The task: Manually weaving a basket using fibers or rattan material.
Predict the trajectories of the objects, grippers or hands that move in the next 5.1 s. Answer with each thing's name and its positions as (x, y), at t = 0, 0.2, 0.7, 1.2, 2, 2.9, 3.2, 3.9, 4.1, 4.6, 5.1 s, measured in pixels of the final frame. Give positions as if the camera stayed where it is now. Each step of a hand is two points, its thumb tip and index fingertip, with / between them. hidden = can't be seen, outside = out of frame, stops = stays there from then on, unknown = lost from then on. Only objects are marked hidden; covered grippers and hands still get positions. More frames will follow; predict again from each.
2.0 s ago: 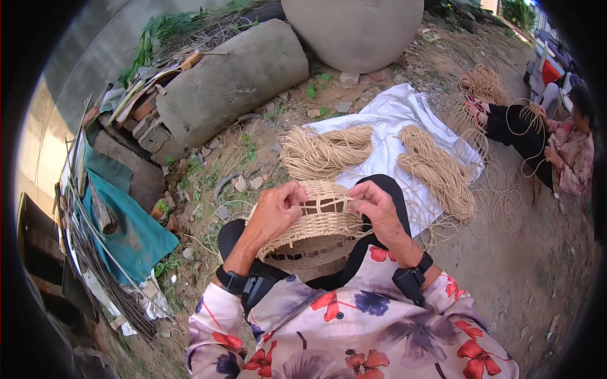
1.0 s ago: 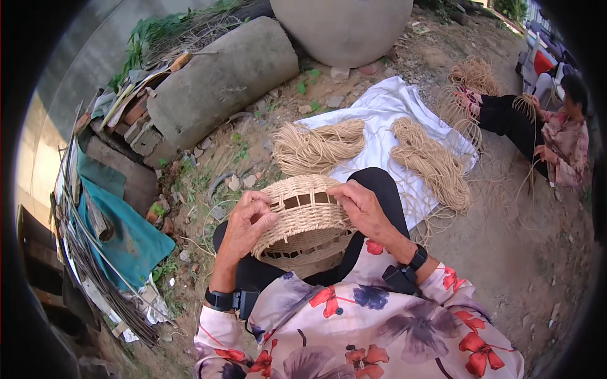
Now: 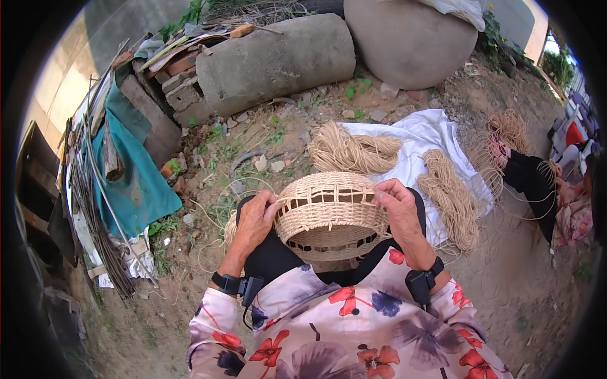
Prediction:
woven straw basket: (331, 214) (331, 214) (327, 214) (331, 215) (332, 213) (321, 212) (332, 215) (357, 217) stops
tan weaving cord: (318, 196) (274, 214) (266, 214) (259, 214) (276, 246) (303, 246) (312, 239) (344, 198) (346, 235) (372, 203) (361, 219)
left hand: (278, 205)/(272, 203) (265, 216)/(259, 220) (246, 219)/(243, 213) (314, 207)/(320, 198) (278, 212)/(278, 216) (319, 220)/(321, 221) (325, 220)/(328, 221) (328, 194)/(335, 184) (335, 205)/(351, 193) (316, 265)/(316, 252) (356, 201)/(358, 190)
right hand: (378, 194)/(376, 191) (374, 195)/(372, 191) (368, 197)/(363, 194) (360, 209)/(349, 200) (378, 209)/(373, 205) (380, 234)/(380, 227) (387, 224)/(383, 218) (320, 218)/(324, 114) (327, 205)/(297, 166) (414, 129)/(395, 134) (384, 209)/(369, 204)

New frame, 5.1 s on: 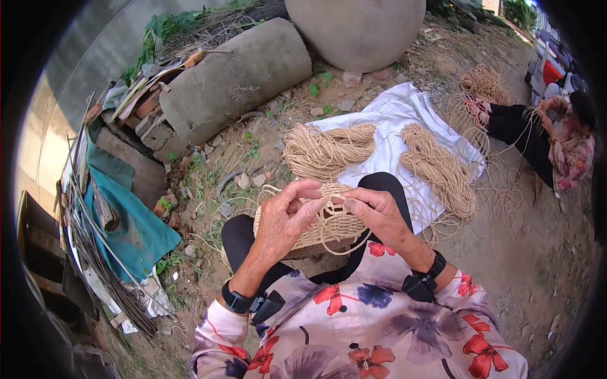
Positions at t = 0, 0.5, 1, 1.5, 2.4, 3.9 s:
woven straw basket: (313, 226) (314, 217) (311, 221) (309, 217) (317, 213) (299, 227)
tan weaving cord: (327, 220) (334, 227) (330, 224) (328, 225) (329, 235) (289, 214)
left hand: (317, 204)/(318, 191) (315, 206)/(317, 203) (329, 188)/(336, 178) (325, 210)/(327, 207) (315, 223)/(308, 197) (276, 212)/(279, 208)
right hand: (347, 204)/(334, 202) (345, 214)/(348, 206) (345, 213)/(343, 212) (339, 221)/(340, 210) (332, 213)/(336, 213) (299, 217)/(303, 215)

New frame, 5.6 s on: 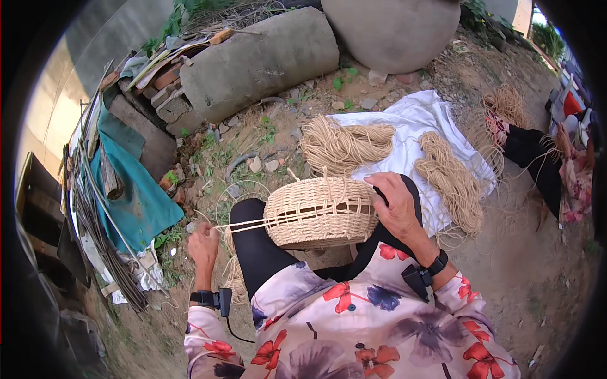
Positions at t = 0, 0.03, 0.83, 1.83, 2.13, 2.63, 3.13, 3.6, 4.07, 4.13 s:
woven straw basket: (321, 213) (319, 214) (326, 212) (326, 212) (326, 212) (326, 212) (318, 212) (332, 210) (368, 209) (368, 209)
tan weaving cord: (256, 223) (255, 223) (419, 179) (248, 212) (239, 242) (386, 194) (225, 239) (320, 211) (222, 201) (192, 198)
left hand: (209, 233)/(208, 223) (210, 233)/(209, 223) (281, 213)/(278, 212) (187, 220)/(184, 222) (152, 249)/(150, 243) (296, 219)/(296, 216) (133, 257)/(130, 257) (293, 224)/(290, 221) (185, 212)/(182, 215) (158, 220)/(154, 222)
right hand: (378, 196)/(371, 180) (375, 197)/(367, 181) (485, 152)/(487, 150) (405, 201)/(404, 196) (397, 198)/(397, 187) (413, 187)/(413, 185) (440, 199)/(441, 194) outside outside outside

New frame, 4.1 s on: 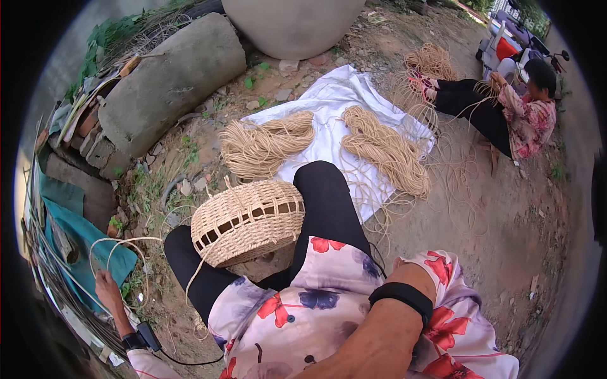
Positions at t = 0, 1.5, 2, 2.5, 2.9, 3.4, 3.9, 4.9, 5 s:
woven straw basket: (248, 223) (245, 223) (249, 217) (249, 217) (249, 217) (249, 217) (241, 220) (220, 229) (216, 232)
tan weaving cord: (133, 240) (201, 264) (140, 236) (219, 288) (215, 273) (220, 264) (240, 265) (238, 282) (218, 259)
left hand: (111, 272)/(108, 274) (200, 262)/(208, 269) (123, 290)/(121, 288) (221, 295)/(225, 278) (232, 293)/(209, 248) (211, 264)/(204, 251) (217, 241)/(209, 220) (193, 238)/(177, 216) (181, 238)/(166, 219)
right hand: outside (273, 218)/(259, 217) (288, 182)/(280, 177) (230, 320)/(183, 271) (217, 297)/(203, 274) (238, 264)/(223, 250) (246, 224)/(245, 222) (240, 227)/(233, 219) (236, 223)/(229, 216)

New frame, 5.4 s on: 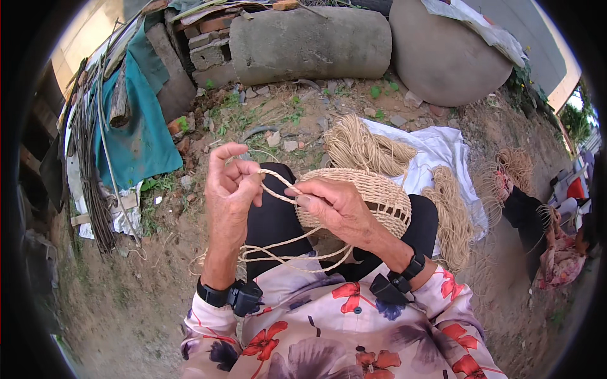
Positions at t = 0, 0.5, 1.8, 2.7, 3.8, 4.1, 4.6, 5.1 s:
woven straw basket: (358, 203) (345, 201) (353, 204) (349, 200) (351, 202) stops
tan weaving cord: (280, 188) (348, 220) (346, 244) (328, 251) (346, 249) (294, 201) (296, 221) (307, 218)
left hand: (256, 171)/(243, 147) (333, 197)/(333, 184) (307, 188)/(313, 168) (318, 208)/(338, 175) (326, 201)/(324, 177) (217, 183)/(213, 175) (226, 185)/(221, 179) (265, 203)/(257, 205)
right hand: (302, 205)/(293, 191) (383, 185)/(371, 175) (379, 208)/(378, 197) (346, 201)/(348, 202) (397, 195)/(395, 193) (418, 205)/(415, 205) (380, 237)/(401, 216) (401, 235)/(402, 225)

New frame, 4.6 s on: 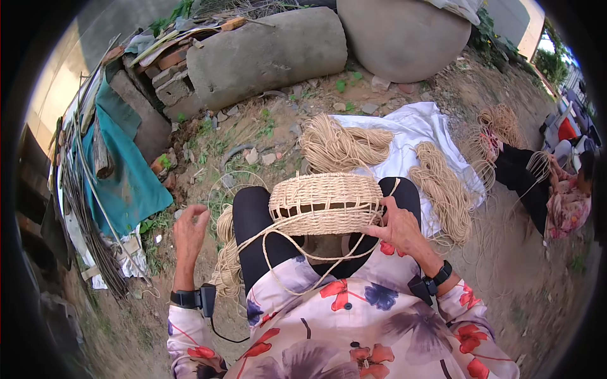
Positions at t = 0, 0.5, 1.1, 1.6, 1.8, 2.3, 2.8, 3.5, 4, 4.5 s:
woven straw basket: (326, 204) (327, 205) (326, 205) (326, 205) (326, 205) (326, 204) (325, 202) (326, 204) (332, 205) (384, 186)
tan weaving cord: (280, 232) (288, 227) (299, 215) (229, 229) (254, 226) (294, 220) (307, 212) (357, 237) (333, 209) (352, 264)
left hand: (207, 214)/(203, 209) (246, 222)/(240, 226) (271, 225)/(266, 211) (146, 245)/(146, 246) (196, 220)/(190, 208) (280, 225)/(279, 224) (303, 211)/(309, 213) (352, 255)/(351, 249) (320, 209)/(315, 208) (356, 226)/(357, 213)
right hand: (364, 230)/(383, 204) (386, 223)/(386, 213) (400, 217)/(399, 212) (400, 217)/(398, 214) (388, 217)/(380, 210) (371, 214)/(364, 209) (379, 214)/(380, 206) (361, 218)/(366, 205) (357, 207)/(359, 205) (333, 242)/(317, 185)

